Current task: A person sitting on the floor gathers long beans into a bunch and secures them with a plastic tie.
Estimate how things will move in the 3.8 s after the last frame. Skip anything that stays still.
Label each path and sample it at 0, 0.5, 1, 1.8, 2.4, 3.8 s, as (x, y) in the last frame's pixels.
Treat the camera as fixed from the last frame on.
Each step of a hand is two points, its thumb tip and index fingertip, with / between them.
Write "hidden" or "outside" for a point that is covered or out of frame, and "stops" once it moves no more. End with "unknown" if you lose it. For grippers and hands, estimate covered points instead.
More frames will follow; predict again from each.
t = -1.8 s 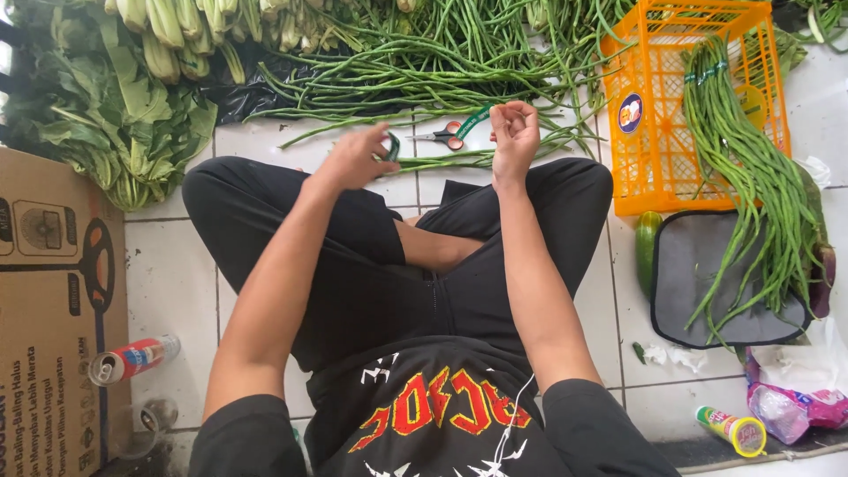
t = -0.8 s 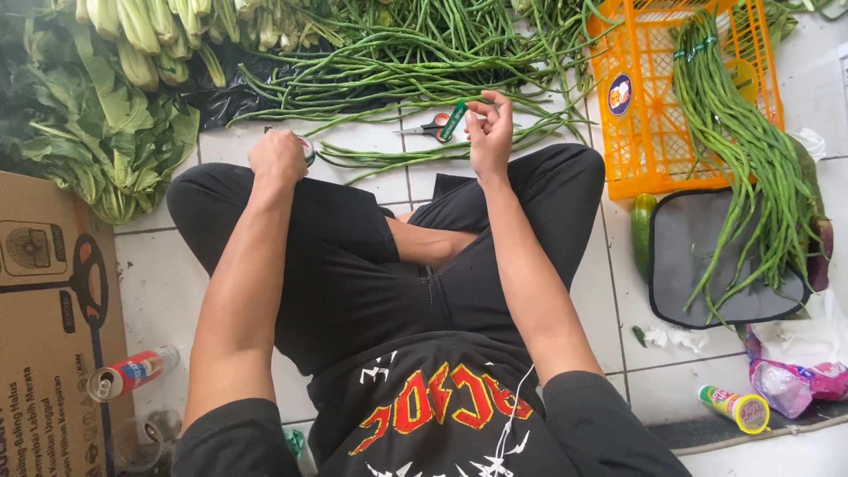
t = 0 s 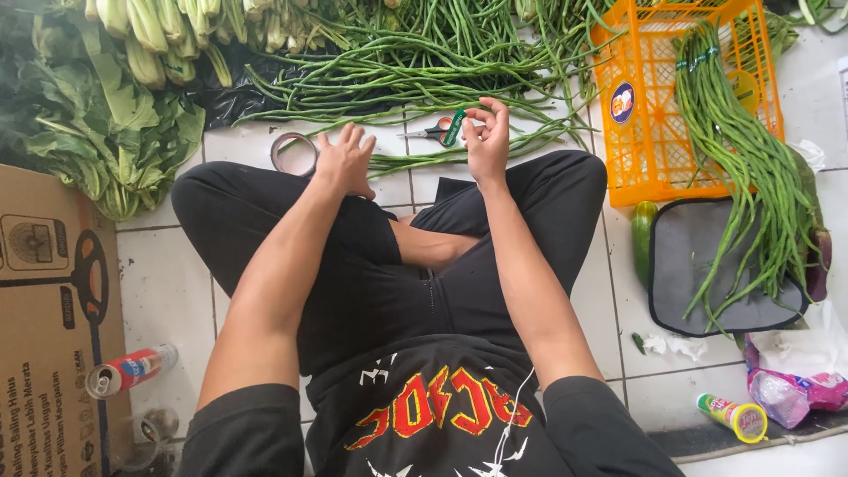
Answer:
green plastic tie strip: (454, 127) (439, 126) (431, 132) hidden hidden (415, 146)
small bunch of long beans: (440, 158) (430, 160) (433, 160) (408, 166) stops
left hand: (368, 197)/(369, 142) (365, 166)/(360, 158) (402, 146)/(404, 148) (421, 148)/(423, 172) (395, 131)/(407, 167) (350, 120)/(378, 158)
right hand: (467, 123)/(482, 103) (428, 137)/(439, 105) (415, 151)/(417, 150) (416, 168)/(411, 159) (405, 173)/(403, 162) (389, 177)/(405, 125)

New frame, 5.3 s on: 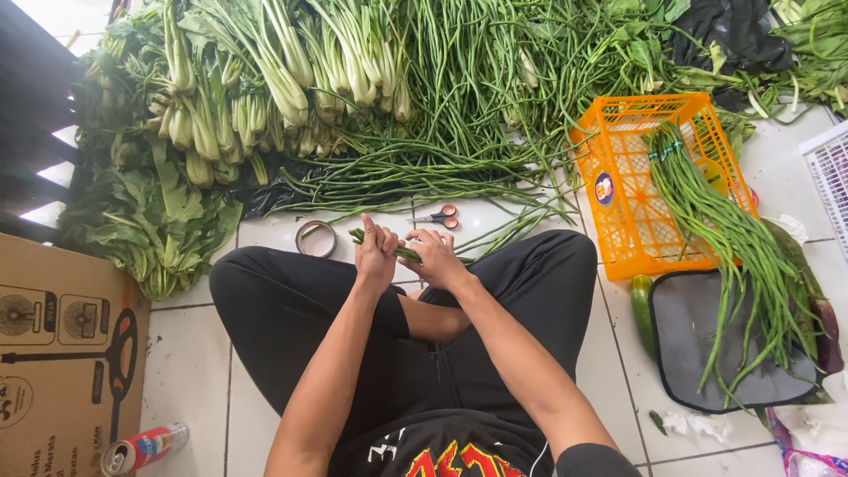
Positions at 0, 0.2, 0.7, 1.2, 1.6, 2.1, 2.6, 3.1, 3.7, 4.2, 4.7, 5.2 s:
green plastic tie strip: hidden hidden (426, 213) (410, 229) (400, 230) (388, 226) (388, 227) (393, 228) (400, 231) (403, 236) (399, 234) (399, 226)
small bunch of long beans: (409, 256) (411, 257) (419, 257) (416, 253) (411, 255) (411, 243) (417, 250) (419, 250) (418, 250) (422, 254) stops
left hand: (358, 217)/(376, 249) (360, 217)/(374, 248) (353, 217)/(380, 225) (360, 215)/(388, 217) (362, 215)/(390, 216) (360, 217)/(387, 215) (356, 217)/(384, 210) (360, 218)/(391, 206) (398, 223)/(412, 229) (400, 223)/(410, 243) (398, 224)/(411, 240) (417, 244)/(408, 238)
right hand: (399, 262)/(412, 258) (395, 266)/(402, 241) (423, 224)/(436, 194) (415, 233)/(437, 198) (401, 236)/(422, 197) (386, 235)/(405, 197) (380, 245)/(395, 205) (379, 246)/(399, 206) (392, 250)/(409, 205) (397, 255)/(413, 207) (390, 255)/(399, 250) (402, 245)/(410, 255)

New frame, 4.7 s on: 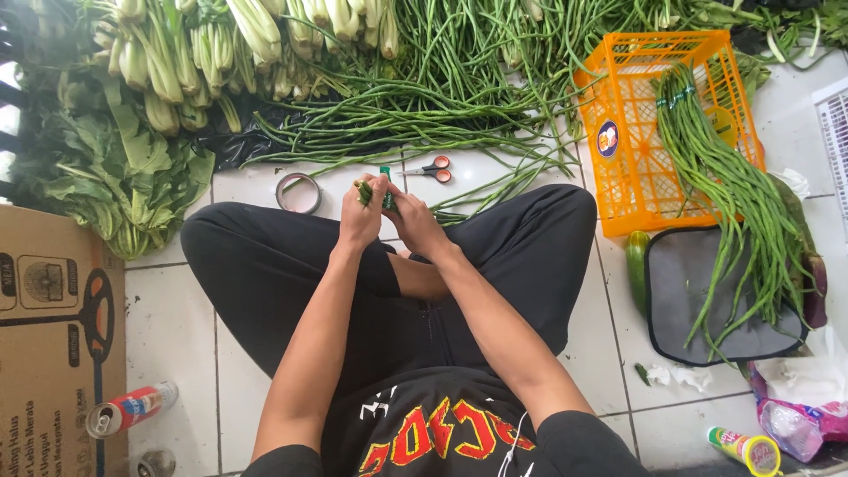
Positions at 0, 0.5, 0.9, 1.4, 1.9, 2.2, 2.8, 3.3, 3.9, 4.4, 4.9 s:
green plastic tie strip: (386, 188) (385, 179) (389, 182) (397, 201) (404, 197) (402, 195) (400, 193) (402, 188) (397, 187) hidden hidden
left hand: (384, 177)/(398, 194) (405, 200)/(396, 192) (404, 205)/(394, 193) (397, 206)/(386, 203) (397, 200)/(387, 197) (395, 196)/(384, 193) stops
right hand: (376, 210)/(386, 205) (388, 200)/(398, 211) (392, 202)/(404, 214) (388, 207)/(402, 218) (390, 203)/(401, 217) (393, 200)/(402, 217) (396, 194)/(399, 209) (400, 191)/(404, 208) (398, 192)/(402, 204) (395, 202)/(395, 203) (398, 196)/(400, 205)

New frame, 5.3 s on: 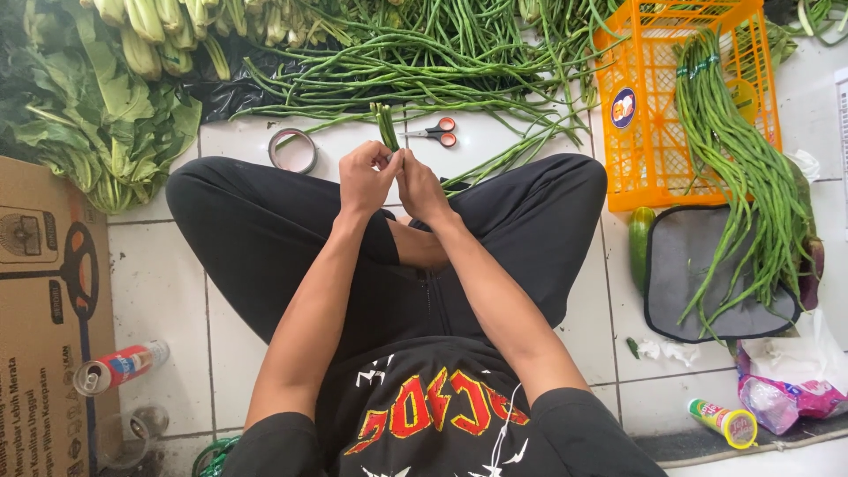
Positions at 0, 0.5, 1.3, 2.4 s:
left hand: (400, 156)/(390, 164) (400, 154)/(391, 144) (410, 173)/(409, 160) (347, 126)/(338, 113)
right hand: (398, 167)/(399, 170) (396, 166)/(390, 168) (392, 179)/(384, 191) (389, 174)/(398, 176)

